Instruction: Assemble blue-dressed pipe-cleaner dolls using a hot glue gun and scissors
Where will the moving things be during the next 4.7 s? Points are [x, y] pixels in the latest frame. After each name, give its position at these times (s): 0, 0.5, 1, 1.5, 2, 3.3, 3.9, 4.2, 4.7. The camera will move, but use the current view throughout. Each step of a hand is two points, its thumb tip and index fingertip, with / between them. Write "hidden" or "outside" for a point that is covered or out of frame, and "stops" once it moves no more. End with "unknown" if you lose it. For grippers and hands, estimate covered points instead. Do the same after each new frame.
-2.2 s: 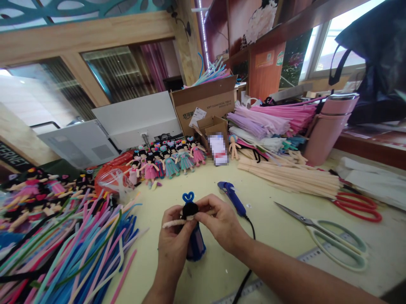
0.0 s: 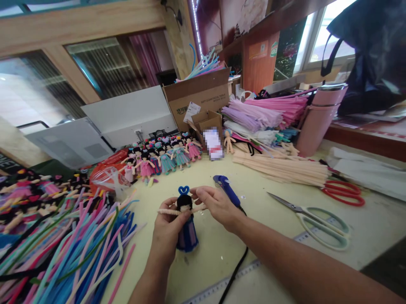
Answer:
blue-dressed pipe-cleaner doll: [186, 220] [180, 217] [182, 210] [187, 217] [168, 208] [183, 208] stops
left hand: [191, 209]/[179, 200] [182, 205]/[173, 200] [179, 204]/[180, 203] [191, 210]/[191, 206] [167, 202]/[168, 205] [185, 210]/[184, 205] [183, 208]/[184, 205] [183, 207]/[182, 202] [182, 206]/[182, 202]
right hand: [194, 190]/[189, 195] [184, 221]/[187, 211] [185, 222]/[187, 214] [194, 195]/[197, 201] [195, 201]/[196, 214] [186, 233]/[189, 228] [181, 226]/[182, 227] [183, 233]/[183, 227] [183, 237]/[186, 227]

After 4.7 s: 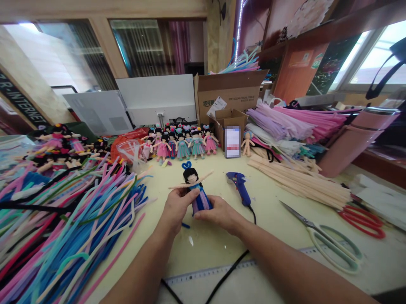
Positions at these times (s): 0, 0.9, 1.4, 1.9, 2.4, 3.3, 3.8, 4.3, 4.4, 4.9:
blue-dressed pipe-cleaner doll: [197, 191] [195, 191] [210, 183] [211, 183] [214, 180] [214, 180] [199, 184] [195, 187] stops
left hand: [199, 189]/[197, 186] [199, 188]/[197, 187] [213, 203]/[207, 199] [215, 209]/[212, 203] [207, 195]/[210, 197] [214, 214]/[215, 196] [208, 197]/[204, 195] [201, 189]/[199, 192] stops
right hand: [194, 216]/[196, 209] [200, 201]/[198, 199] [207, 192]/[207, 187] [210, 188]/[207, 188] [211, 186]/[209, 181] [213, 187]/[209, 184] [206, 195]/[205, 201] [202, 210]/[203, 213] [201, 209]/[203, 213] [199, 211]/[199, 209]

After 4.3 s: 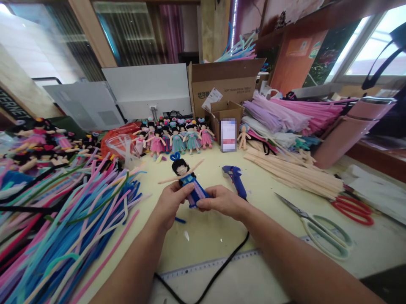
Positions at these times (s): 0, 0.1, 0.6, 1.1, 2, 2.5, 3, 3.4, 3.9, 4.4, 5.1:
blue-dressed pipe-cleaner doll: [189, 182] [189, 182] [189, 183] [188, 182] [188, 183] [189, 183] [190, 182] [188, 182] [209, 177] [215, 179] [217, 177]
left hand: [195, 185]/[193, 187] [195, 185]/[193, 186] [195, 184]/[193, 185] [194, 183]/[192, 184] [193, 183]/[192, 185] [195, 184]/[193, 183] [196, 184]/[195, 183] [195, 184]/[194, 184] [187, 178]/[192, 181] [199, 194]/[189, 179] [194, 186]/[193, 195]
right hand: [196, 206]/[198, 208] [196, 204]/[198, 208] [194, 206]/[194, 205] [191, 210]/[192, 202] [191, 203]/[192, 196] [189, 209]/[195, 199] [190, 210]/[192, 193] [194, 194]/[192, 184] [209, 185]/[205, 176] [208, 189]/[204, 172] [211, 188]/[204, 172]

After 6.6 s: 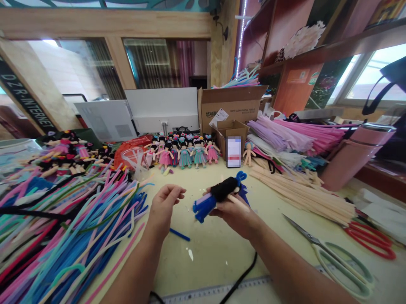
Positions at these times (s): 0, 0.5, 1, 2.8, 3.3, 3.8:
blue-dressed pipe-cleaner doll: [218, 196] [213, 198] [206, 203] hidden [193, 199] [191, 198]
left hand: [180, 186]/[181, 190] [197, 196]/[201, 199] [206, 205]/[205, 199] unknown
right hand: [216, 203]/[209, 191] [207, 204]/[207, 194] [208, 202]/[203, 203] [235, 143]/[238, 146] [258, 129]/[255, 135] [226, 210]/[215, 214]

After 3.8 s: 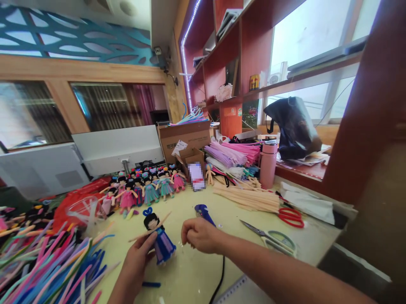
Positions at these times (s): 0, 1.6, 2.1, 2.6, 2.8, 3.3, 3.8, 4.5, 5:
blue-dressed pipe-cleaner doll: [158, 236] [172, 251] [172, 252] [170, 252] [170, 251] [171, 242] [167, 239] stops
short blue pipe-cleaner piece: [151, 285] [151, 285] [151, 283] [134, 286] [128, 287] [107, 289] stops
left hand: [160, 233]/[159, 231] [149, 238]/[146, 249] [134, 291]/[140, 293] [140, 273]/[136, 285] [161, 248]/[157, 263] [173, 235]/[169, 241] [168, 232]/[167, 238] [176, 237]/[177, 234] [173, 235]/[172, 232]
right hand: [190, 236]/[181, 244] [179, 239]/[177, 246] [178, 247]/[173, 247] [179, 243]/[174, 242] [180, 243]/[175, 239] [174, 243]/[169, 239] [176, 240]/[173, 237] stops

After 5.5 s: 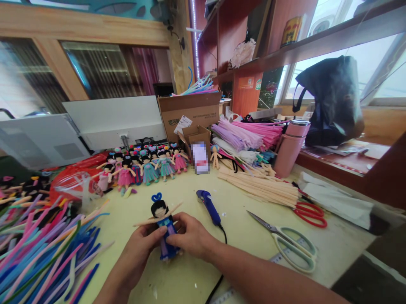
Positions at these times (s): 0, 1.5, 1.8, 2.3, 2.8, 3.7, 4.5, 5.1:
left hand: [169, 226]/[171, 221] [170, 226]/[169, 221] [168, 225]/[168, 220] [169, 226]/[169, 221] [169, 226]/[170, 222] [168, 226]/[168, 220] [164, 225]/[164, 220] [158, 233]/[166, 217]
right hand: [167, 242]/[166, 225] [167, 243]/[166, 223] [165, 239]/[166, 224] [164, 244]/[167, 224] [166, 243]/[167, 224] [168, 241]/[168, 224] [171, 227]/[170, 219] [172, 223]/[171, 218]

